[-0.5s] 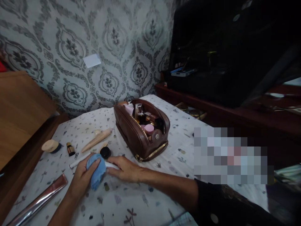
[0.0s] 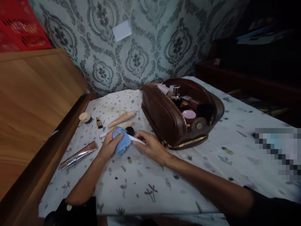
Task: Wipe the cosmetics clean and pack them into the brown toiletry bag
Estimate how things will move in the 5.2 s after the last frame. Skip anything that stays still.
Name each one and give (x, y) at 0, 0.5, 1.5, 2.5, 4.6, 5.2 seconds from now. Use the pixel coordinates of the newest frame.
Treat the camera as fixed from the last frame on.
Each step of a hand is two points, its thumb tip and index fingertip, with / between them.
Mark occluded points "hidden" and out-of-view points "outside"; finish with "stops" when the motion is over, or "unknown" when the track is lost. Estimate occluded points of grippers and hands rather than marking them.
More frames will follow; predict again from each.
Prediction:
blue cleaning cloth: (122, 141) (122, 139) (125, 140) (128, 147) (165, 129) (165, 129)
white tube with black cap: (135, 139) (131, 136) (134, 153) (136, 139) hidden hidden
left hand: (124, 132)/(126, 132) (123, 131)/(124, 129) (127, 134)/(128, 138) (134, 141)/(135, 144) (160, 127)/(176, 114) (163, 128)/(177, 114)
right hand: (133, 141)/(136, 143) (134, 136)/(134, 141) (129, 143)/(132, 148) (133, 135)/(136, 136) (173, 88)/(165, 87) (167, 96)/(163, 100)

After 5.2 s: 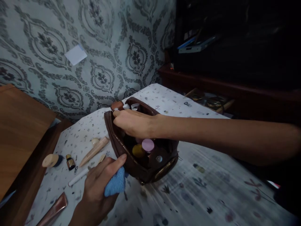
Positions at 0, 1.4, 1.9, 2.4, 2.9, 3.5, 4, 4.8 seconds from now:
blue cleaning cloth: (116, 183) (78, 158) (70, 162) (85, 179) (76, 191) (77, 197) (75, 201) (80, 212)
small dark bottle with gold cap: (70, 162) (70, 162) (86, 168) (106, 175) (106, 179) (110, 178) (111, 181) (109, 182)
left hand: (118, 176)/(126, 157) (76, 163)/(78, 159) (71, 164)/(68, 155) (85, 169)/(86, 170) (79, 178)/(87, 180) (82, 188)/(83, 195) (79, 198)/(90, 182) (79, 206)/(95, 190)
right hand: (123, 124)/(121, 129) outside (99, 193)/(102, 194) (94, 194)/(98, 179) (87, 216)/(96, 200) (88, 224)/(101, 199) (89, 212)/(93, 208) (90, 219)/(101, 204)

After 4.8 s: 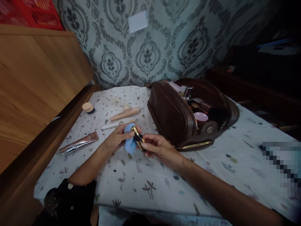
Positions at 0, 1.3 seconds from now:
left hand: (136, 132)/(141, 132) (141, 143)/(141, 134)
right hand: (140, 145)/(139, 144) (146, 137)/(144, 130)

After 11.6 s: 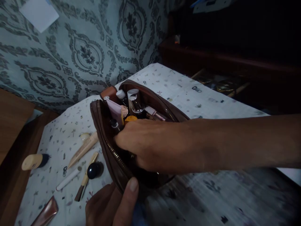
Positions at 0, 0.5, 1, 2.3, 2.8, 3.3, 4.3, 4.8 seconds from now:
blue cleaning cloth: hidden hidden outside hidden (66, 172) (70, 173) (72, 212) (74, 224)
white cosmetic stick with pink ring: (68, 180) (68, 180) (68, 180) (68, 180) hidden hidden (82, 193) (92, 196)
small pale yellow jar: (85, 136) (85, 136) (85, 136) hidden (77, 162) (82, 165) stops
right hand: (137, 158)/(139, 160) (129, 129)/(145, 143) unknown

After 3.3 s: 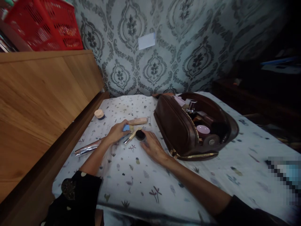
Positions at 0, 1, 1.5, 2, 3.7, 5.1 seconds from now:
blue cleaning cloth: (127, 128) (134, 142) (134, 148) (134, 150) (155, 143) (184, 149)
white cosmetic stick with pink ring: hidden (139, 138) (147, 141) (145, 144) (159, 151) hidden
left hand: (130, 131)/(130, 127) (136, 142)/(138, 138) (141, 141)/(142, 140) (143, 148)/(139, 145) (162, 132)/(154, 133) (183, 147)/(174, 137)
right hand: (142, 143)/(139, 131) (141, 140)/(139, 136) (151, 138)/(147, 138) (153, 139)/(150, 141) (170, 166)/(171, 166) unknown

